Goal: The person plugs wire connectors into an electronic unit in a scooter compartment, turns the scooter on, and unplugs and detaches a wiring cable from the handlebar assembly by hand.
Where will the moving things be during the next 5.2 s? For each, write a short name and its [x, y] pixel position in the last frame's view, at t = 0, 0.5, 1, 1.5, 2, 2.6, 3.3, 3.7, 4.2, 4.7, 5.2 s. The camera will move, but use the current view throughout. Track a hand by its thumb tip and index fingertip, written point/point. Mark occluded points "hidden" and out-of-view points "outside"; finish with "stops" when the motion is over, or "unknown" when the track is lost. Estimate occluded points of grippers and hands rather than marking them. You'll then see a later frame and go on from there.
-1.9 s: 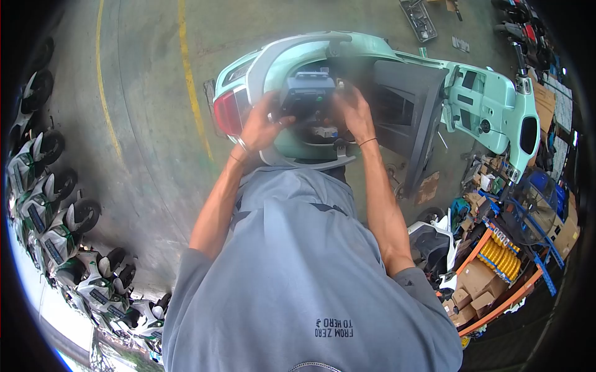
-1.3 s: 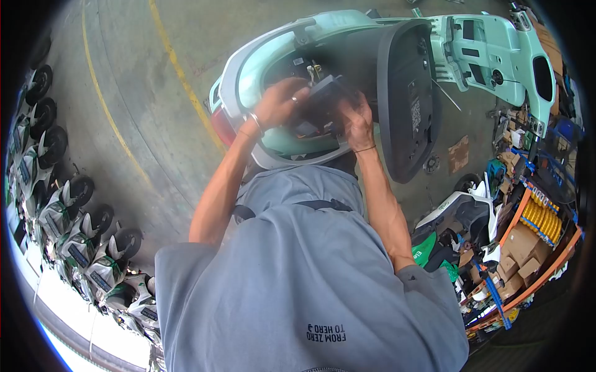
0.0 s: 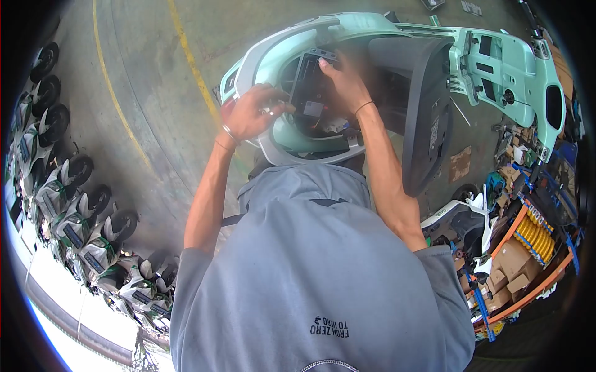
small translucent wire connector: [285, 105] [288, 90] [292, 98] [295, 99] [305, 99] [311, 98] [304, 90] [300, 94] [301, 85] hidden hidden
small white wire connector: hidden hidden hidden hidden [313, 98] [320, 97] [318, 90] [314, 93] [319, 81] [317, 90] [308, 91]
left hand: [283, 108]/[285, 100] [282, 90]/[279, 88] [290, 99]/[289, 98] [290, 101]/[292, 97] [302, 107]/[300, 99] [310, 105]/[309, 95] [303, 93]/[303, 89] [303, 99]/[302, 98] [293, 91]/[294, 86] [313, 110]/[309, 92] [302, 107]/[299, 100]
right hand: [322, 63]/[338, 53] [339, 95]/[344, 78] [344, 101]/[346, 89] [339, 103]/[359, 81] [317, 105]/[313, 98] [327, 102]/[323, 97] [326, 97]/[324, 87] [319, 101]/[316, 91] [325, 82]/[324, 77] [318, 93]/[315, 90] [320, 92]/[319, 87]

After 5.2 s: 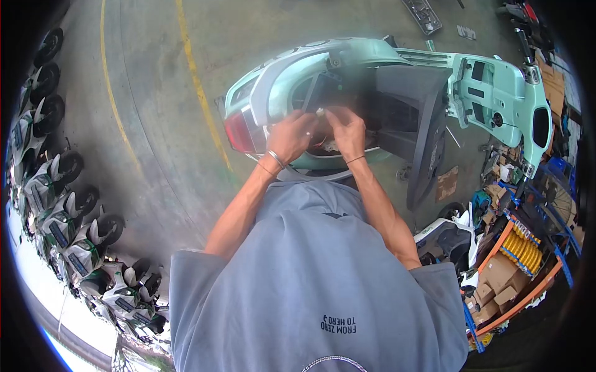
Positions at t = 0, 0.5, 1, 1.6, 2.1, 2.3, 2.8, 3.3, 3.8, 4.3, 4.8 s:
small white wire connector: [320, 112] [315, 110] [311, 110] [311, 110] [308, 109] [309, 108] [311, 107] [313, 105] [318, 109] stops
left hand: [314, 126]/[312, 120] [321, 130]/[321, 123] [320, 135]/[319, 121] [316, 133]/[295, 108] [319, 133]/[296, 97] [321, 132]/[298, 94] [319, 132]/[300, 97] [320, 134]/[302, 98] [324, 130]/[310, 106] [324, 129]/[309, 105] [325, 135]/[304, 100]
right hand: [331, 113]/[330, 109] [322, 112]/[320, 110] [317, 110]/[319, 107] [316, 111]/[318, 106] [312, 109]/[318, 109] [313, 107]/[319, 108] [314, 107]/[320, 107] [317, 106]/[322, 104] [352, 96]/[356, 98] [364, 100]/[355, 99] [354, 108]/[355, 98]

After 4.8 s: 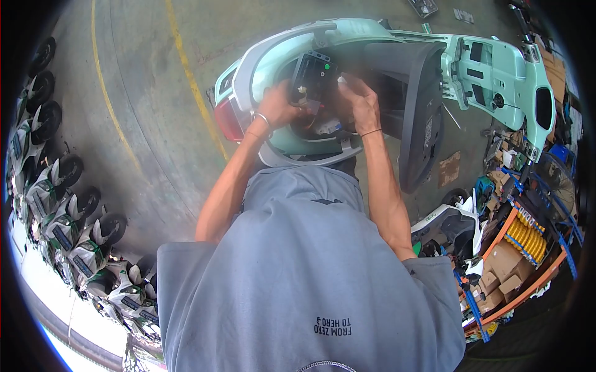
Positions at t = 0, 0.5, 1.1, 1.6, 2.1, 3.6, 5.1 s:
black electronic control unit: [312, 84] [313, 81] [327, 89] [326, 90] [327, 91] [327, 96] [322, 95]
small white wire connector: [302, 90] [302, 90] [320, 97] [319, 99] [318, 101] hidden [315, 105]
small white wire connector: [341, 80] [354, 90] [351, 92] [344, 88] [341, 88] [344, 93] [344, 93]
left hand: [312, 116]/[289, 82] [318, 97]/[294, 79] [322, 109]/[314, 76] [327, 114]/[312, 78] [327, 117]/[313, 78] [331, 100]/[317, 85] [319, 123]/[309, 82]
right hand: [341, 86]/[342, 76] [348, 96]/[356, 85] [340, 96]/[346, 83] [337, 92]/[344, 81] [337, 93]/[346, 85] [357, 74]/[354, 72] [339, 114]/[336, 111]

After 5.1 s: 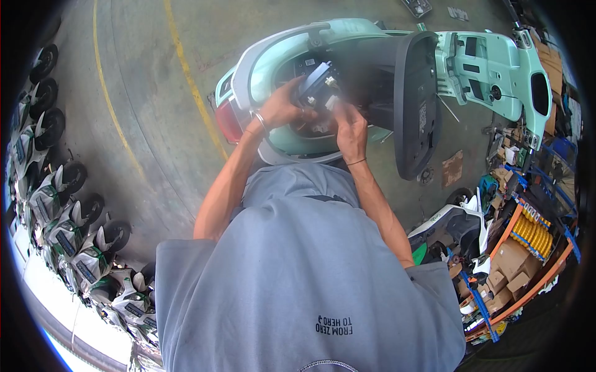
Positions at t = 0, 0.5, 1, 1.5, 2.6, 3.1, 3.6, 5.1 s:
black electronic control unit: [318, 90] [315, 88] [340, 99] [336, 99] [332, 97] [327, 94] [328, 93] [318, 99]
small white wire connector: [311, 100] [307, 98] [328, 98] [321, 94] [319, 94] hidden hidden hidden
wide white multi-pin connector: [332, 103] [335, 97] [348, 109] [345, 84] [331, 88] stops
left hand: [315, 117]/[305, 79] [316, 114]/[303, 80] [330, 109]/[327, 81] [322, 107]/[318, 85] [321, 107]/[316, 85] [320, 107]/[317, 85] [319, 106]/[316, 85] [278, 96]/[280, 85]
right hand: [334, 107]/[332, 105] [340, 100]/[338, 95] [346, 114]/[353, 102] [344, 91]/[351, 83] [330, 95]/[338, 83] [329, 95]/[338, 84] [330, 93]/[339, 82] [321, 108]/[328, 98]

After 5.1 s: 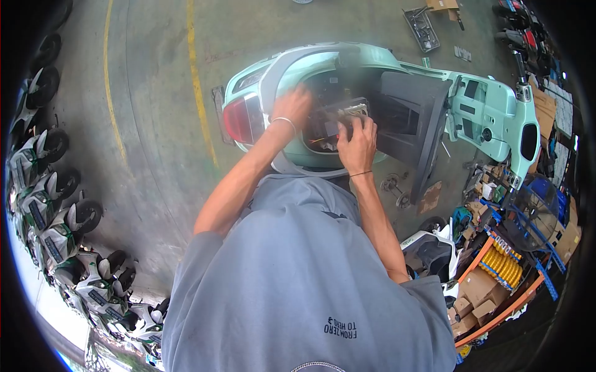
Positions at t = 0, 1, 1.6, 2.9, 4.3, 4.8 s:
left hand: [301, 106]/[305, 97] [308, 89]/[307, 86] [309, 87]/[308, 78] [304, 114]/[301, 111] [314, 111]/[311, 103] [307, 105]/[306, 100]
right hand: [343, 127]/[351, 119] [356, 126]/[362, 119] [357, 124]/[362, 117] [357, 122]/[362, 114] [358, 121]/[361, 117] [344, 129]/[352, 109]

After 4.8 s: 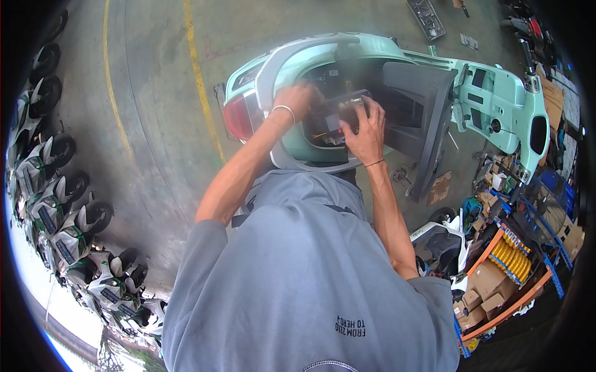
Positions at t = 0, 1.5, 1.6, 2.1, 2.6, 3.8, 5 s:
black electronic control unit: [343, 113] [335, 120] [335, 119] [348, 112] [350, 113] hidden [488, 173]
left hand: [307, 100]/[305, 95] [315, 96]/[307, 91] [316, 94]/[308, 90] [313, 96]/[312, 91] [305, 100]/[305, 95] [305, 100]/[304, 97] [274, 91]/[263, 74]
right hand: [345, 123]/[352, 103] [342, 144]/[341, 106] [343, 143]/[342, 106] [342, 133]/[352, 98] [344, 136]/[355, 97] unknown

